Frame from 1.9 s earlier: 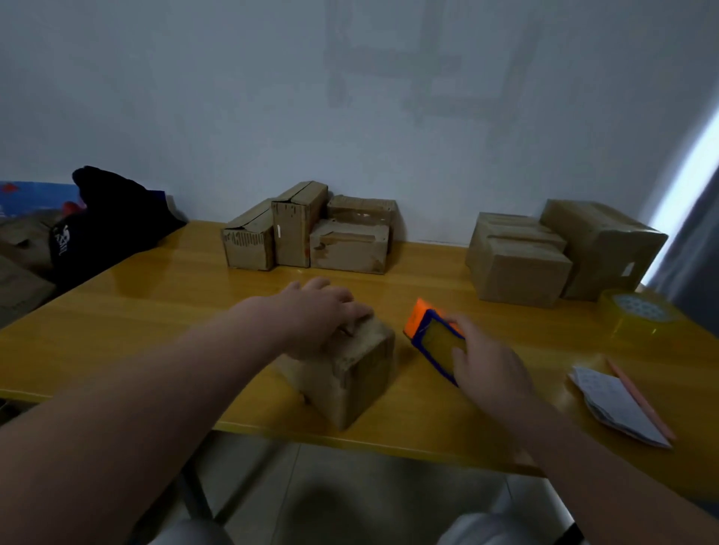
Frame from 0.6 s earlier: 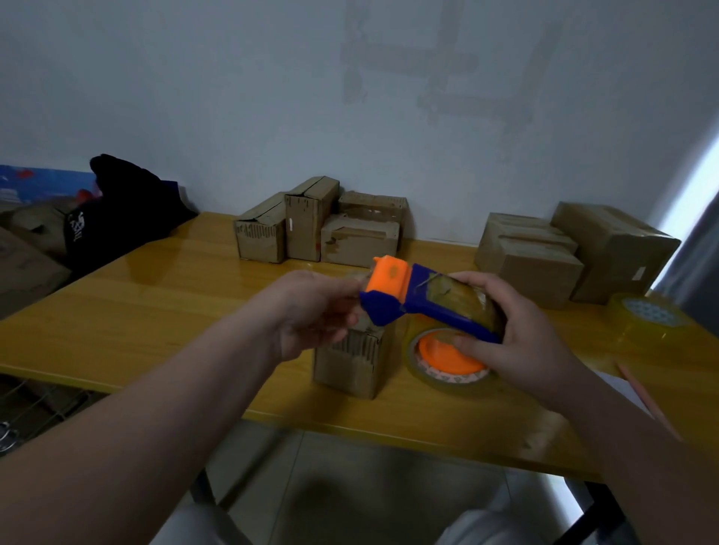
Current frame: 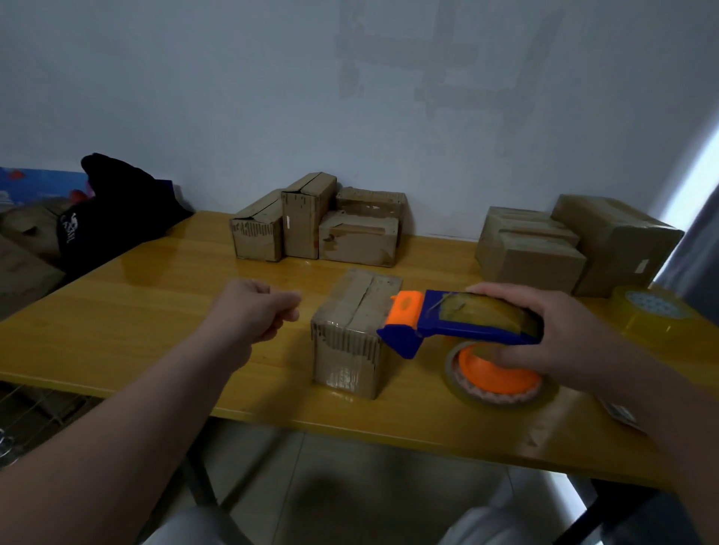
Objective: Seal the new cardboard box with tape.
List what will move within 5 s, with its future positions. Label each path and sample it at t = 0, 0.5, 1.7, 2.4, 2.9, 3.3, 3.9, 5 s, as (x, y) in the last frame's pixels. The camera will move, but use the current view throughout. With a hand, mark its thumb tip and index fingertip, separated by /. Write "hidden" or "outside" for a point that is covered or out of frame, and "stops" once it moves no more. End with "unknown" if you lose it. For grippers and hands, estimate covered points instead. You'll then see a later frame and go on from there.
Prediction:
small cardboard box: (355, 331) (355, 331) (355, 331) (356, 325) (365, 330) (366, 326) (358, 332) (365, 371)
orange and blue tape dispenser: (472, 335) (464, 346) (454, 362) (428, 365) (491, 383) (439, 371) (472, 359) (491, 350)
left hand: (300, 294)/(293, 306) (306, 306)/(296, 325) (296, 317)/(300, 325) (347, 357)/(373, 293) (347, 337)/(374, 293) (348, 341)/(375, 294) (343, 336)/(364, 306) (367, 277)/(371, 281)
right hand: (475, 358)/(464, 289) (473, 373)/(454, 307) (467, 385)/(449, 316) (441, 390)/(433, 318) (490, 408)/(477, 329) (432, 374)/(413, 328) (448, 346)/(464, 314) (356, 354)/(373, 290)

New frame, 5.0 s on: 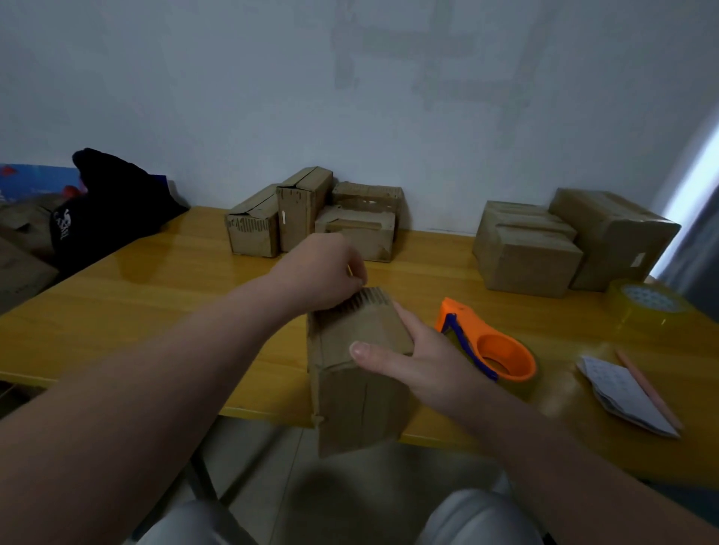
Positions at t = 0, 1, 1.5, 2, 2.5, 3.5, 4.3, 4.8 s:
small cardboard box: (357, 371) (337, 372) (341, 371) (342, 373) (342, 362) (343, 367) (342, 373) (343, 373)
left hand: (362, 273)/(366, 277) (365, 325)/(385, 310) (359, 351)/(377, 320) (361, 350)/(377, 318) (350, 303)/(359, 283) (344, 297)/(360, 287) (339, 303)/(352, 304) (345, 309)/(348, 307)
right hand: (350, 352)/(368, 286) (387, 314)/(381, 305) (368, 316)/(375, 316) (379, 285)/(398, 324) (371, 300)/(404, 264) (368, 329)/(375, 293) (364, 398)/(345, 273) (365, 404)/(352, 277)

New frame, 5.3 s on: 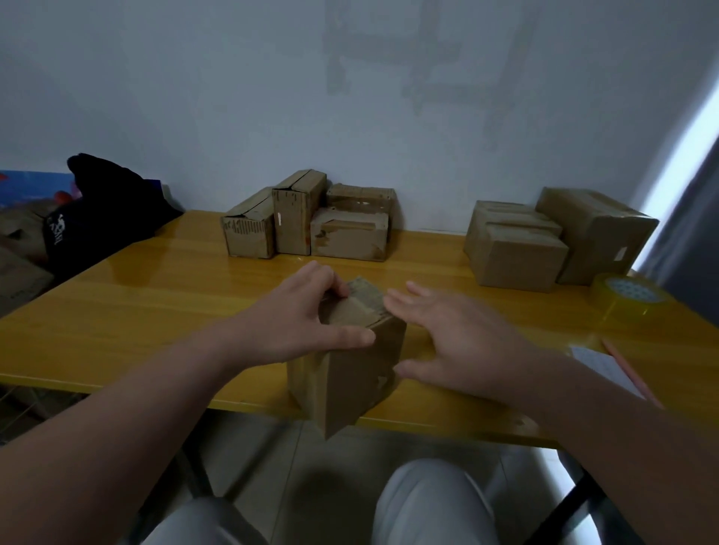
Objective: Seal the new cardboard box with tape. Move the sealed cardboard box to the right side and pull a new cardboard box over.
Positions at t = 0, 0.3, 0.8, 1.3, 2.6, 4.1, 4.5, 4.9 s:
small cardboard box: (344, 360) (345, 357) (364, 251) (423, 211) (434, 201) (432, 215) stops
orange and blue tape dispenser: (475, 330) (475, 330) (475, 330) (475, 330) (475, 330) (393, 263) stops
cardboard box with torn side: (349, 234) (349, 234) (357, 223) (363, 216) (362, 246) (375, 345) (371, 340) (367, 337)
left hand: (381, 331)/(352, 295) (363, 341)/(347, 262) (345, 287)/(342, 208) (363, 224)/(358, 178) (362, 260)/(368, 225) (362, 353)/(367, 305) (344, 307)/(343, 304) (334, 267)/(341, 277)
right hand: (385, 364)/(370, 284) (393, 330)/(383, 276) (368, 279)/(372, 185) (418, 233)/(425, 166) (424, 223)/(410, 199) (395, 276)/(407, 229) (409, 288)/(400, 234) (416, 292)/(397, 236)

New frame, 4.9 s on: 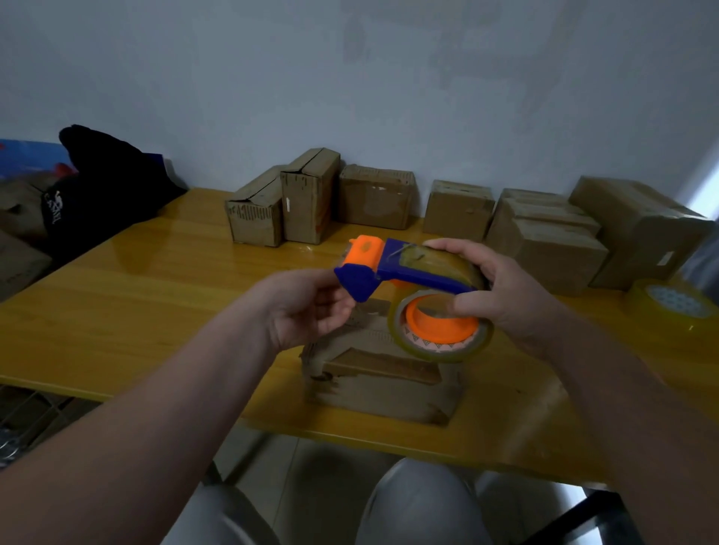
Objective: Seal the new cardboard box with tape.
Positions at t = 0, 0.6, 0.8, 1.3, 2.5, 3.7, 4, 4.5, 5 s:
orange and blue tape dispenser: (421, 290) (444, 303) (449, 303) (437, 304) (428, 305) (454, 317) (453, 326) (428, 321) (443, 338)
cardboard box with torn side: (382, 365) (382, 365) (382, 365) (382, 365) (384, 366) (382, 346) (390, 350) (374, 339) (365, 333)
left hand: (347, 274)/(354, 285) (285, 298)/(296, 304) (283, 284)/(303, 311) (289, 298)/(295, 316) (361, 349)/(352, 322) (355, 332)/(353, 276) (387, 351)/(369, 285) (379, 351)/(378, 289) (359, 344)/(362, 282)
right hand: (442, 314)/(423, 245) (454, 310)/(421, 260) (455, 308)/(423, 264) (438, 304)/(400, 266) (427, 304)/(393, 268) (474, 323)/(441, 272) (478, 333)/(448, 280) (445, 324)/(425, 274) (466, 351)/(445, 288)

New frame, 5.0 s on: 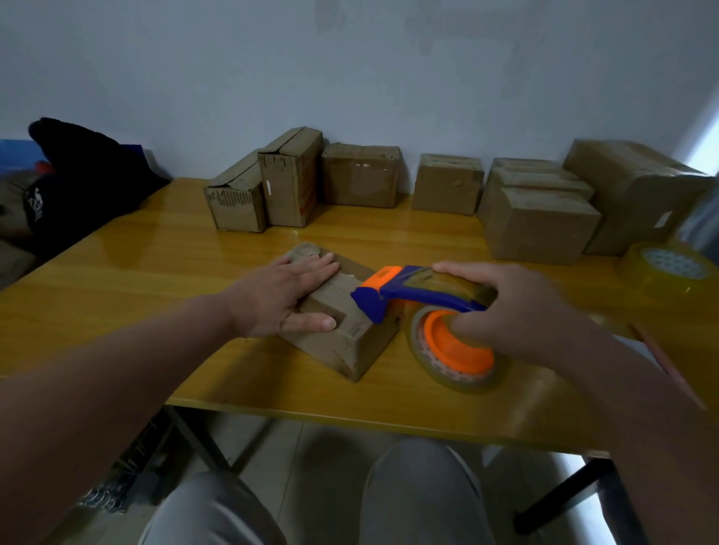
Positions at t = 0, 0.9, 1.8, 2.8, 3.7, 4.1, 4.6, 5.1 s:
orange and blue tape dispenser: (433, 315) (393, 311) (413, 327) (438, 299) (443, 277) (414, 283) (429, 309) (408, 314)
cardboard box with torn side: (337, 311) (302, 297) (307, 296) (340, 312) (345, 309) (334, 317) stops
left hand: (334, 323)/(341, 261) (338, 329)/(351, 268) (337, 329)/(352, 263) (329, 348)/(371, 299) (352, 340)/(373, 282) (340, 268)/(344, 277) (286, 293)/(280, 301) (279, 301)/(275, 320)
right hand: (444, 324)/(421, 261) (399, 323)/(397, 262) (404, 317)/(396, 284) (436, 306)/(460, 265) (441, 302)/(462, 247) (419, 317)/(425, 250) (432, 332)/(413, 268) (412, 329)/(382, 264)

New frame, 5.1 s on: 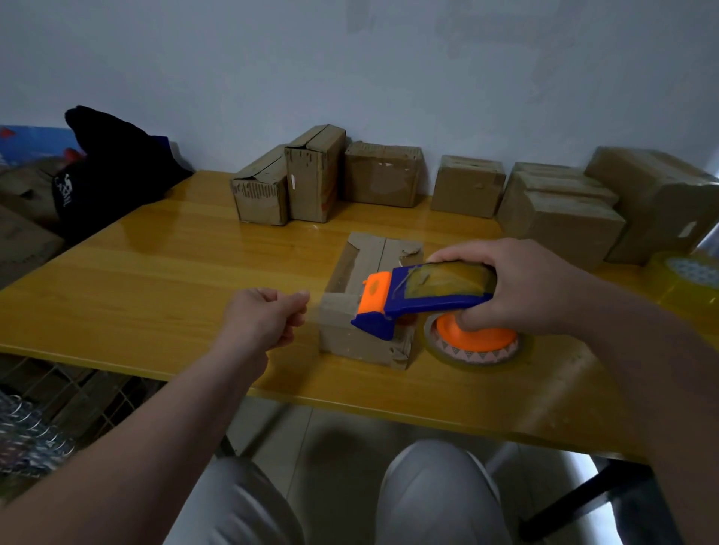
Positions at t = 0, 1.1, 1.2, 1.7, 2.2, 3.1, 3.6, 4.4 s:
orange and blue tape dispenser: (440, 306) (439, 313) (436, 312) (397, 308) (412, 313) (436, 328) (439, 328) (441, 341)
cardboard box with torn side: (368, 300) (367, 299) (366, 298) (351, 293) (354, 294) (351, 289) stops
left hand: (307, 290)/(303, 309) (326, 314)/(319, 273) (332, 319)/(315, 272) (314, 325)/(318, 256) (322, 337)/(343, 265) (343, 346)/(376, 275) (342, 323)/(373, 272) (342, 316)/(371, 270)
right hand: (443, 322)/(417, 256) (448, 340)/(430, 277) (446, 339)/(428, 276) (409, 334)/(393, 264) (423, 343)/(406, 269) (447, 353)/(432, 289) (444, 354)/(430, 278) (446, 353)/(424, 289)

